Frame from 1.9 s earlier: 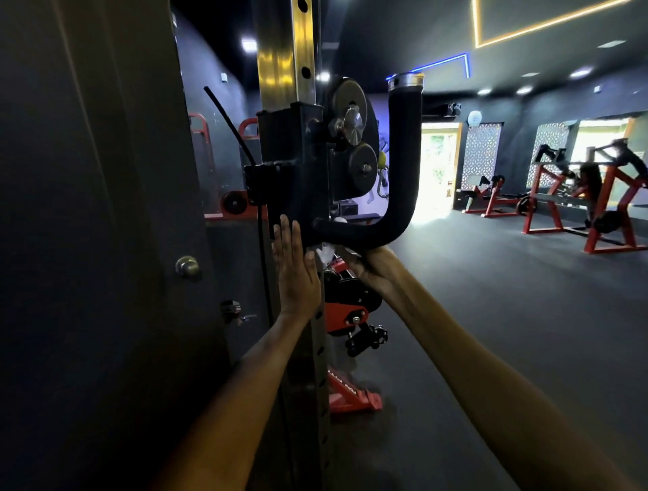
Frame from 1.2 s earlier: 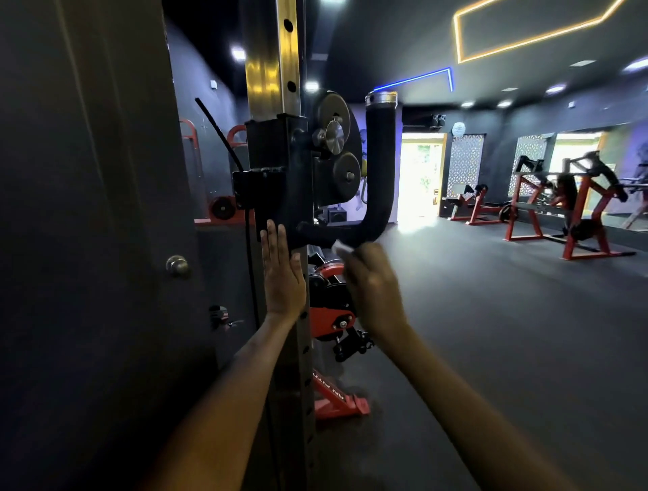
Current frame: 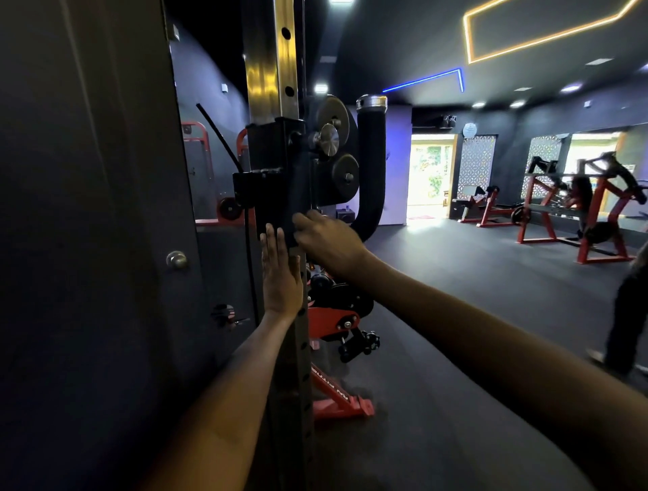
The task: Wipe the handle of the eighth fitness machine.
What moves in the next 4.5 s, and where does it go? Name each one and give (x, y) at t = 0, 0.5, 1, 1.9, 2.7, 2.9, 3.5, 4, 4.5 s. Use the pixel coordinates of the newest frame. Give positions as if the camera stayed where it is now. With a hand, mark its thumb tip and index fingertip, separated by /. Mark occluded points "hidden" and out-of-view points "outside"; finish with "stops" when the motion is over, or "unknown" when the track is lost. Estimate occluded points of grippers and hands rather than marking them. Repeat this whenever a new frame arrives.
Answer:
small white wipe: (356, 195) (396, 162) (385, 132) (377, 208) hidden hidden (343, 222) (359, 205) (346, 228)
left hand: (296, 253)/(274, 227) (292, 229)/(271, 205) (292, 231)/(270, 208) (292, 235)/(271, 211) (294, 241)/(276, 213) (296, 245)/(276, 216) stops
right hand: (308, 243)/(307, 237) (422, 160)/(408, 154) (395, 140)/(384, 134) (381, 222)/(381, 207) (332, 236)/(335, 227) (302, 243)/(298, 232) (342, 255)/(335, 248) (356, 231)/(353, 218) (337, 242)/(342, 229)

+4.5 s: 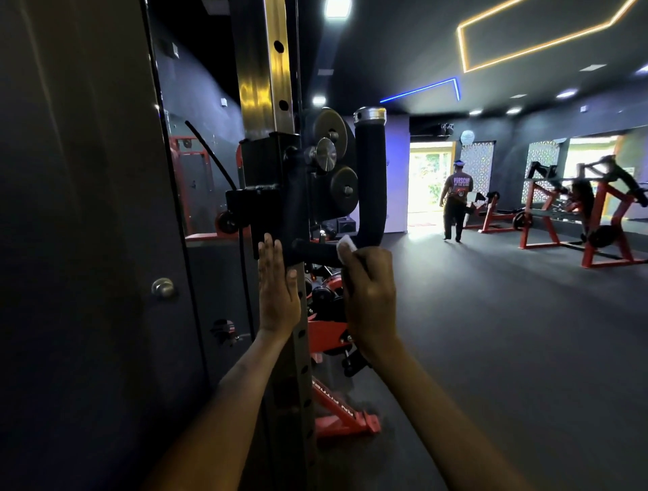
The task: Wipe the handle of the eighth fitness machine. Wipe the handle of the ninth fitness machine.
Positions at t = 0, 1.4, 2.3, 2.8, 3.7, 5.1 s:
small white wipe: (346, 246) (418, 343) (563, 388) (506, 312) (419, 254) (322, 235)
left hand: (289, 265)/(272, 237) (353, 333)/(330, 311) (533, 381)/(507, 365) (492, 313)/(477, 307) (411, 254)/(404, 253) (324, 258)/(317, 262)
right hand: (337, 262)/(341, 248) (425, 346)/(423, 343) (578, 381)/(577, 384) (516, 309)/(513, 311) (422, 251)/(422, 252) (326, 237)/(324, 237)

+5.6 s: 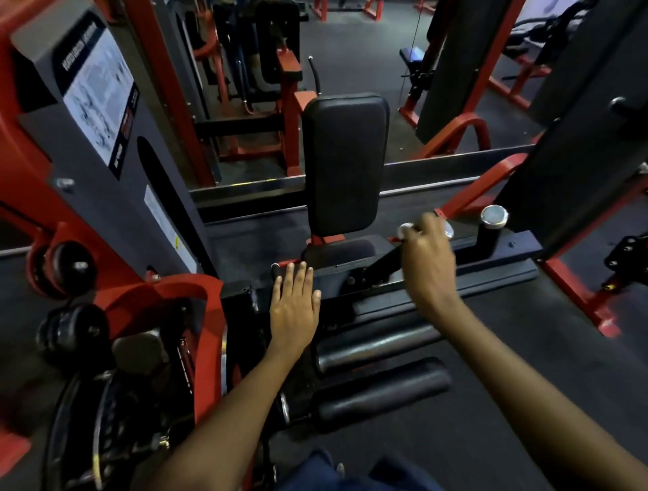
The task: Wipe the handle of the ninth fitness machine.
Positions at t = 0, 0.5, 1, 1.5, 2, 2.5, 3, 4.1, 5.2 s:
small white wipe: (405, 231) (363, 285) (404, 263) (446, 241) (431, 256) (398, 255) (405, 239) hidden (415, 281)
left hand: (315, 289)/(306, 274) (314, 290)/(304, 275) (314, 289)/(303, 274) (314, 289)/(304, 275) (314, 289)/(303, 275) (314, 289)/(304, 275) (314, 289)/(302, 275) (295, 296)/(278, 281) (295, 296)/(278, 282)
right hand: (410, 247)/(406, 245) (374, 303)/(367, 291) (411, 272)/(408, 260) (429, 250)/(433, 239) (422, 262)/(425, 259) (403, 269)/(399, 256) (407, 258)/(405, 245) (366, 277)/(366, 276) (416, 289)/(416, 277)

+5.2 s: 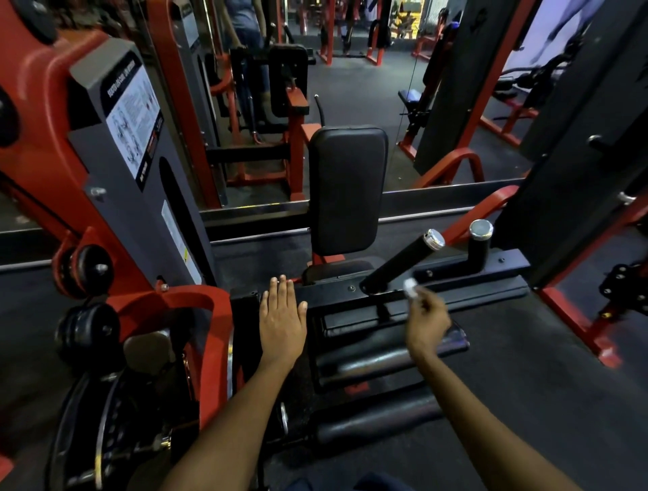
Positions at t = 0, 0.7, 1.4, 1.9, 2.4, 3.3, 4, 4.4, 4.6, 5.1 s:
small white wipe: (411, 289) (378, 295) (326, 283) (405, 297) (493, 225) (479, 222) (478, 222) (484, 228) (489, 255) (490, 265)
left hand: (300, 300)/(284, 289) (301, 301)/(284, 289) (300, 304)/(285, 279) (348, 298)/(328, 272) (458, 258)/(444, 225) (458, 248)/(429, 228) (452, 237)/(425, 217) (450, 277)/(422, 259) (424, 279)/(408, 258) (423, 279)/(406, 258)
right hand: (413, 296)/(412, 285) (380, 294)/(373, 297) (329, 299)/(324, 290) (418, 307)/(411, 297) (500, 245)/(495, 223) (495, 241)/(484, 228) (491, 238)/(480, 222) (498, 241)/(489, 228) (499, 268)/(491, 258) (496, 269)/(488, 269)

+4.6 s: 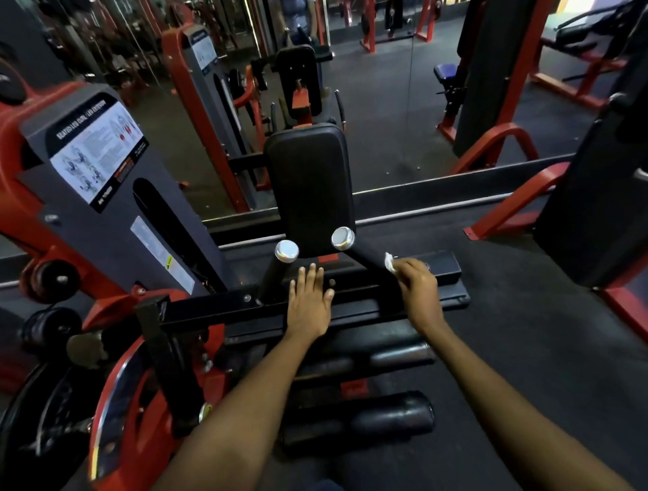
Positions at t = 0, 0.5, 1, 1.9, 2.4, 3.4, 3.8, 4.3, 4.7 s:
small white wipe: (390, 262) (383, 275) (389, 266) (387, 254) (395, 264) (401, 270) (400, 284) (389, 285) (369, 261)
right hand: (401, 277)/(392, 266) (388, 280)/(383, 279) (384, 277)/(379, 274) (392, 256)/(383, 253) (404, 282)/(396, 270) (417, 280)/(405, 274) (416, 289)/(401, 281) (392, 293)/(385, 285) (368, 275)/(365, 267)

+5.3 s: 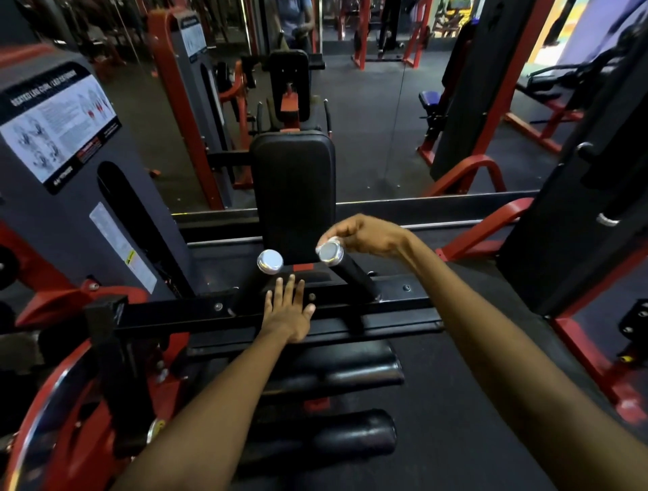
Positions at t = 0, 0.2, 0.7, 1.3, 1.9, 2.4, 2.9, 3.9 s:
small white wipe: (329, 243) (337, 248) (356, 260) (371, 300) (359, 281) hidden hidden (369, 313)
left hand: (309, 303)/(298, 278) (310, 303)/(298, 278) (310, 303)/(298, 278) (295, 299)/(293, 274) (297, 305)/(296, 279) (301, 308)/(299, 280) stops
right hand: (341, 251)/(324, 248) (363, 271)/(343, 274) (364, 277)/(354, 261) (374, 317)/(371, 302) (341, 298)/(342, 273) (371, 319)/(371, 297) (391, 303)/(381, 291) (373, 317)/(373, 316)

